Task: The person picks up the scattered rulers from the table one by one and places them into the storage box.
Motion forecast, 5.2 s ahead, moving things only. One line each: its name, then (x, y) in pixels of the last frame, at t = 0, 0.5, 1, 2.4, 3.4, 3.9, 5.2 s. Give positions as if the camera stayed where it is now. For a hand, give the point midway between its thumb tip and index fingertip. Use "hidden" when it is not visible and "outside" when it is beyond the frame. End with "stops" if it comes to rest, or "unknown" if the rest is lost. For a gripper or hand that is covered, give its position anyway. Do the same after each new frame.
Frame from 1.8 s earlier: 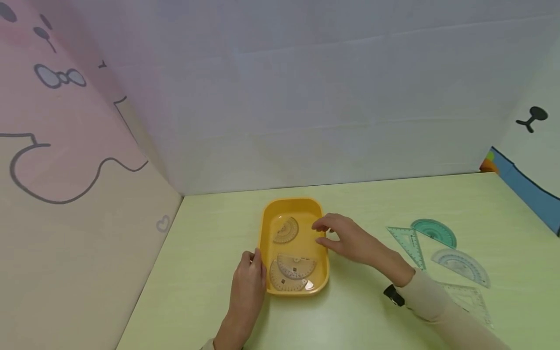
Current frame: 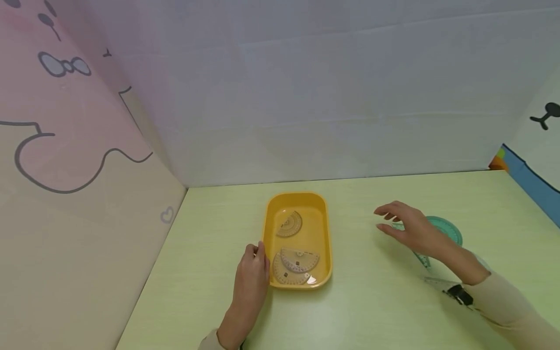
right hand: (376, 221) (392, 223) (405, 223) (438, 226) (440, 227) (440, 227) (441, 219)

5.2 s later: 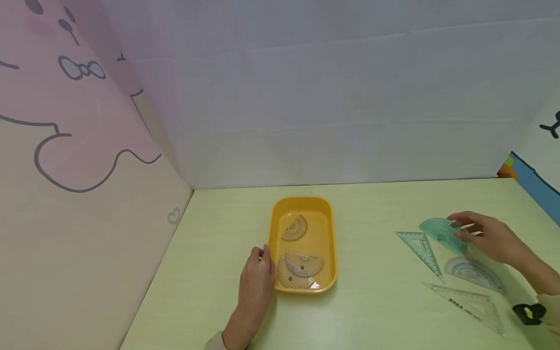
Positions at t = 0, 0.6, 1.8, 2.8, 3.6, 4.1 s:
green protractor: (444, 233) (437, 230) (412, 219) (385, 213) (364, 212) (353, 214)
right hand: (448, 226) (443, 223) (420, 213) (392, 208) (371, 208) (359, 208)

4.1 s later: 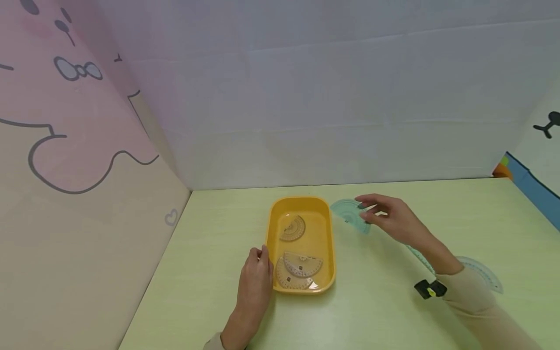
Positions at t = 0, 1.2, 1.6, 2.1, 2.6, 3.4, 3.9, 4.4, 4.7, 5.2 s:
green protractor: (351, 214) (320, 219) (314, 221) (308, 225) (302, 228) (295, 233) (293, 239) (293, 244) stops
right hand: (357, 208) (325, 213) (319, 214) (311, 217) (304, 219) (296, 225) (293, 232) (295, 237) stops

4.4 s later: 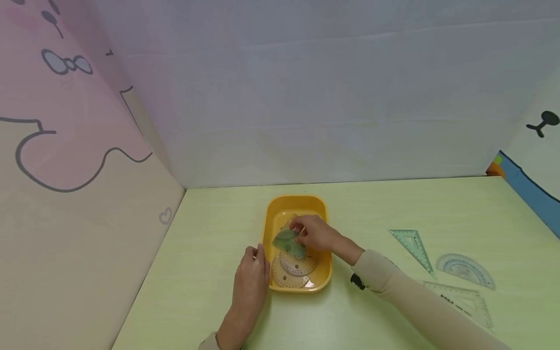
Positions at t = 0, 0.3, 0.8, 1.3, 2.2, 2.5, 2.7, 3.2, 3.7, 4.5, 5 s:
right hand: (291, 236) (292, 236) (293, 237) (294, 237) (299, 229) (303, 228) (307, 229) (318, 225) (328, 223) (346, 226) (358, 226)

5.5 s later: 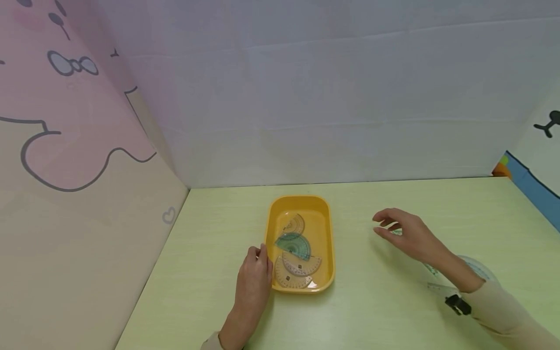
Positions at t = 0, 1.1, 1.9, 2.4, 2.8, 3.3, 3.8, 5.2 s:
green triangle ruler: (429, 266) (429, 266) (429, 266) (414, 245) (412, 245) stops
right hand: (373, 228) (397, 229) (410, 235) (412, 238) stops

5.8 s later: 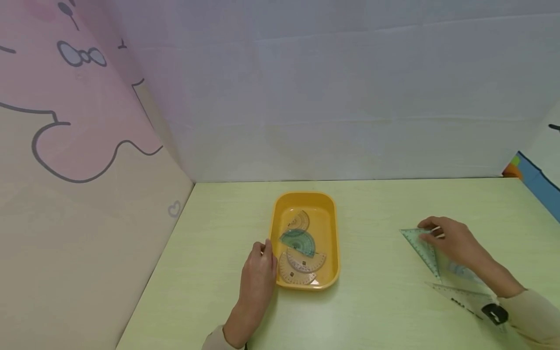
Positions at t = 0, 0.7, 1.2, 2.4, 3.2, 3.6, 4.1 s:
green triangle ruler: (423, 245) (419, 242) (413, 236) (394, 219) (377, 209) (370, 208) (361, 206)
right hand: (418, 234) (416, 229) (412, 221) (393, 204) (376, 195) (370, 193) (360, 193)

